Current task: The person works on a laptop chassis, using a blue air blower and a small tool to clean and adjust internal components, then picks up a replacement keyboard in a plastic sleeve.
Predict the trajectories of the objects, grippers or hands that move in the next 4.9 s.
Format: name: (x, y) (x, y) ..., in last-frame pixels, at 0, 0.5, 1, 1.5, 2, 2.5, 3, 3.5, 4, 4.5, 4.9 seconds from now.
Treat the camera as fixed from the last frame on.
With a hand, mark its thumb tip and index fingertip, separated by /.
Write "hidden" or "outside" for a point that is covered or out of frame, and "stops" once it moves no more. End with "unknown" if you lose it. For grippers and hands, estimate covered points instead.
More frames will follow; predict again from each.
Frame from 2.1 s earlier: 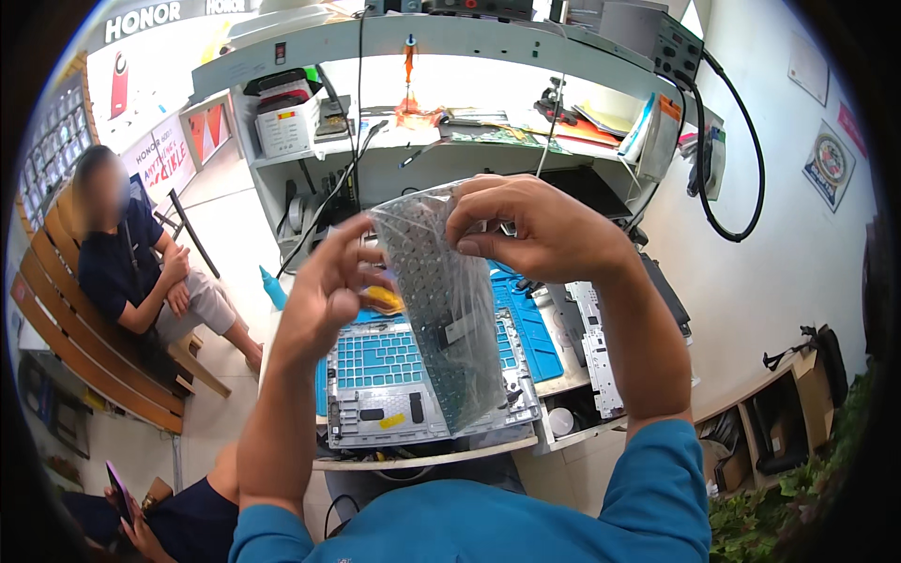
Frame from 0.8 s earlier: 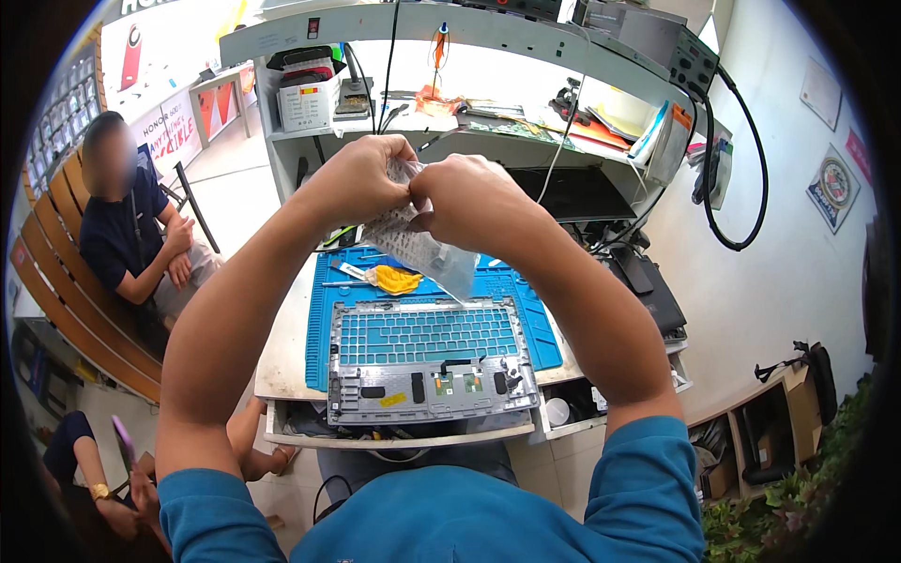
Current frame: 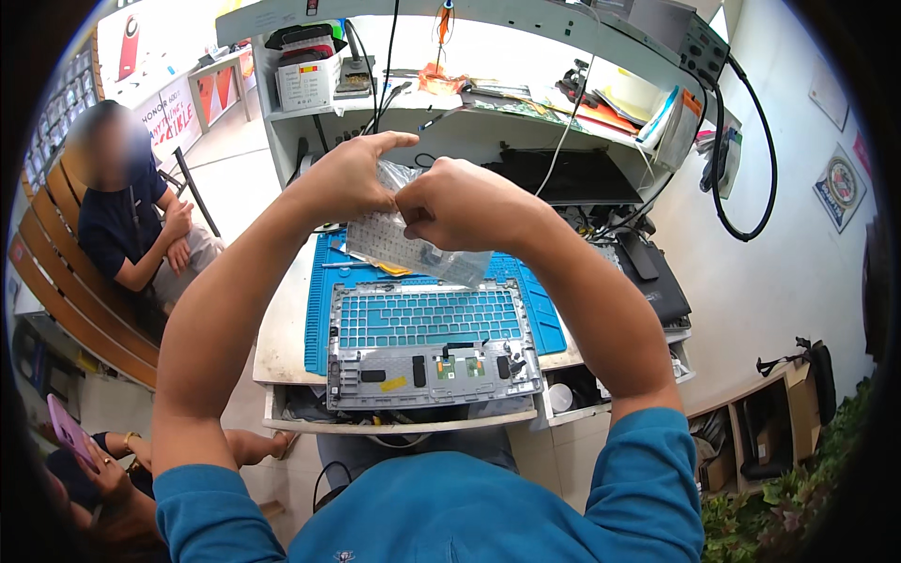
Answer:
replacement keyboard in clear plastic sleeve: (415, 246) (417, 237) (417, 239) (391, 215) (393, 203) (410, 217) (413, 225) (408, 224) (411, 224) (401, 215) (375, 179)
left hand: (406, 213)/(411, 143) (403, 201)/(387, 131) (388, 185)/(380, 131) (369, 165)/(362, 130) (392, 209)/(400, 197) (427, 227)/(428, 221) (432, 236)/(434, 231) (428, 239)/(430, 232) (444, 242)/(438, 237) (427, 228)/(416, 212) (421, 198)/(404, 181)
right hand: (419, 231)/(418, 227) (404, 212)/(406, 210) (412, 176)/(429, 167) (429, 218)/(439, 204) (420, 191)/(428, 204) (444, 244)/(442, 243) (450, 261)/(447, 258) (450, 251)/(442, 244) (455, 255)/(452, 253) (471, 212)/(470, 184) (467, 219)/(478, 222)

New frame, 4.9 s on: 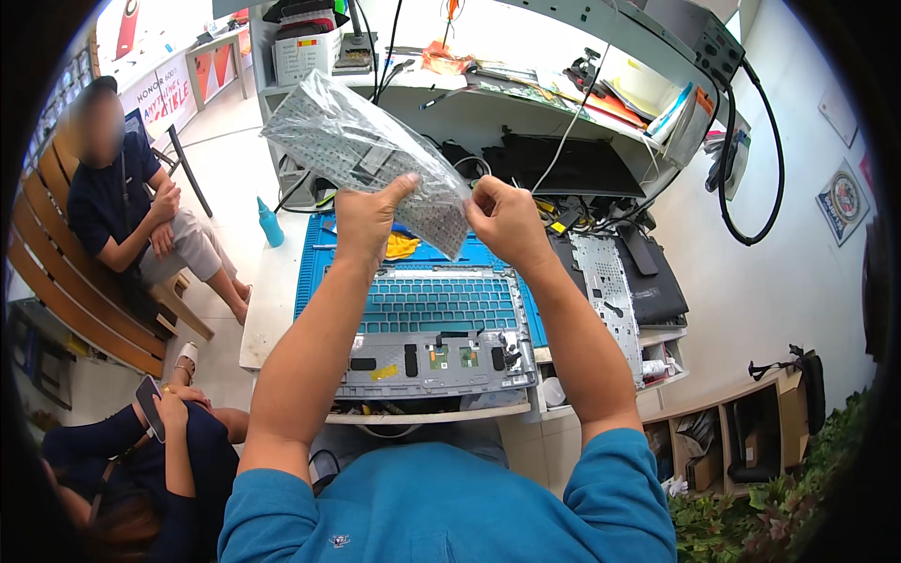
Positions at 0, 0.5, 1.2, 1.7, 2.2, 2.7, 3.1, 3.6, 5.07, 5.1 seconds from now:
replacement keyboard in clear plastic sleeve: (369, 158) (341, 154) (339, 150) (351, 174) (381, 162) (439, 153) (457, 194) (444, 226) (433, 231) (433, 234)
left hand: (417, 179)/(400, 161) (447, 180)/(441, 170) (435, 175)/(415, 156) (408, 179)/(404, 167) (436, 182)/(432, 160) (494, 266)/(486, 252) (449, 153)/(460, 136) (451, 158)/(474, 142) (432, 161)/(440, 156) (432, 164)/(440, 160)
right hand: (465, 202)/(476, 207) (465, 186)/(470, 186) (471, 171)/(465, 175) (470, 174)/(466, 163) (452, 202)/(465, 159) (512, 142)/(513, 127) (490, 148)/(497, 121) (491, 148)/(482, 126) (478, 150)/(465, 134) (477, 150)/(464, 135)

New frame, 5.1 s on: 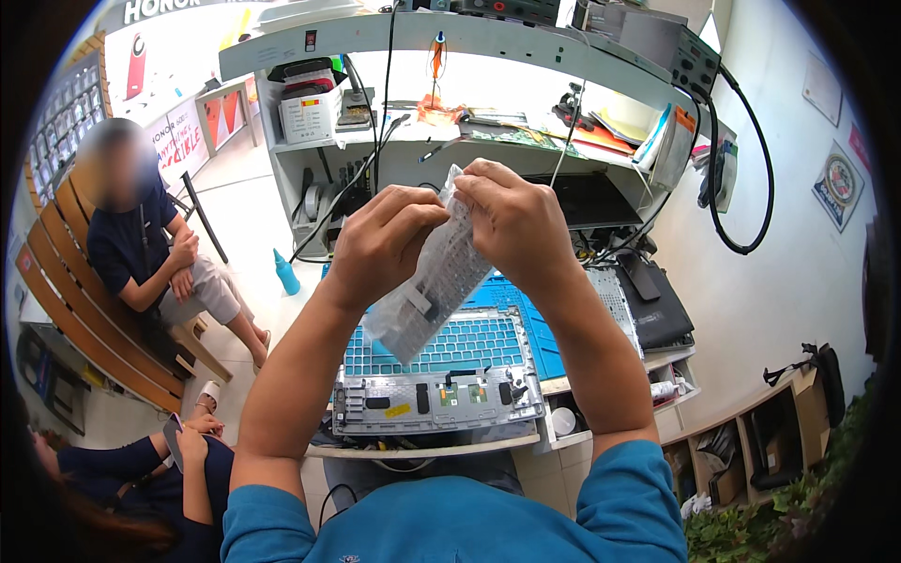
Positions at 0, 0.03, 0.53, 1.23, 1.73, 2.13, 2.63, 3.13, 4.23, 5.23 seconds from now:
replacement keyboard in clear plastic sleeve: (436, 279) (436, 282) (417, 311) (442, 279) (435, 275) (432, 265) (445, 257) (383, 223) (332, 265) (343, 271)
small clear plastic strip: hidden hidden hidden (481, 146) (479, 142) (493, 148) (503, 145) (512, 212) (691, 407) (692, 388)
left hand: (433, 216)/(438, 212) (432, 219)/(438, 215) (415, 240)/(421, 238) (439, 212)/(432, 207) (411, 172)/(417, 191) (395, 161)/(403, 180) (413, 177)/(426, 172) (309, 166)/(310, 120) (272, 196)/(277, 166) (286, 208)/(291, 169)
right hand: (473, 202)/(459, 189) (472, 203)/(459, 190) (477, 196)/(474, 192) (486, 155)/(478, 168) (481, 153)/(468, 160) (503, 155)/(485, 160) (512, 157)/(495, 159) (523, 224)/(523, 208) (689, 402)/(692, 401) (704, 387)/(708, 385)

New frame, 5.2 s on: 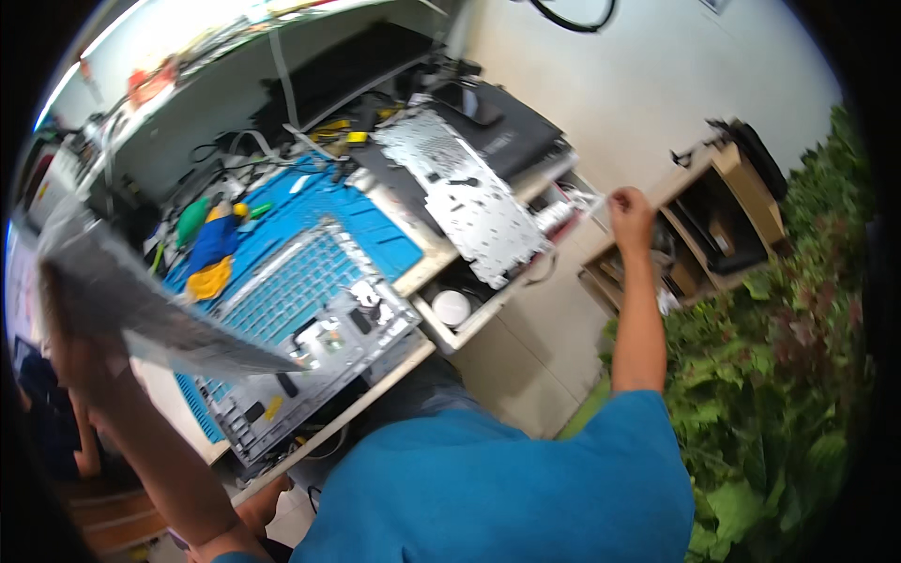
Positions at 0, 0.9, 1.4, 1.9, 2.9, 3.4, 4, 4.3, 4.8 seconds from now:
replacement keyboard in clear plastic sleeve: (148, 310) (220, 193) (224, 168) (234, 171) (227, 184) (235, 207) (234, 172) (235, 170) (219, 176)
left hand: (67, 307)/(57, 264) (139, 221)/(136, 187) (237, 254)/(188, 230) (251, 271)/(232, 240) (228, 260)/(221, 244) (232, 275)/(225, 263) (208, 250)/(182, 244) (225, 242)/(183, 238) (219, 254)/(171, 220)
right hand: (613, 197)/(617, 194) (197, 123)/(195, 117) (211, 77)/(219, 80) (231, 61)/(232, 69) (233, 260)/(223, 189) (225, 228)/(228, 187) (209, 227)/(222, 179) (208, 224)/(223, 175) (214, 237)/(221, 184)

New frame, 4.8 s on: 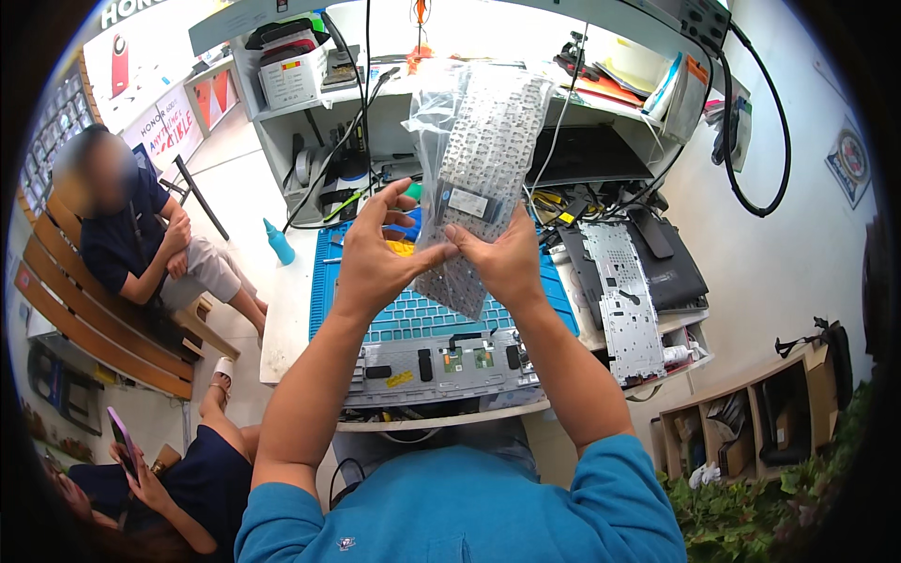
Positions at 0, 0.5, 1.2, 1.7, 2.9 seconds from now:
replacement keyboard in clear plastic sleeve: (476, 183) (462, 185) (430, 199) (415, 181) (421, 205)
left hand: (442, 240)/(410, 185) (392, 204)/(378, 177) (364, 143)/(371, 127) (394, 118)/(389, 98) (410, 141)/(412, 132)
right hand: (448, 225)/(471, 189) (464, 244)/(468, 196) (461, 277)/(450, 228) (461, 87)/(476, 50) (437, 108)/(440, 108)

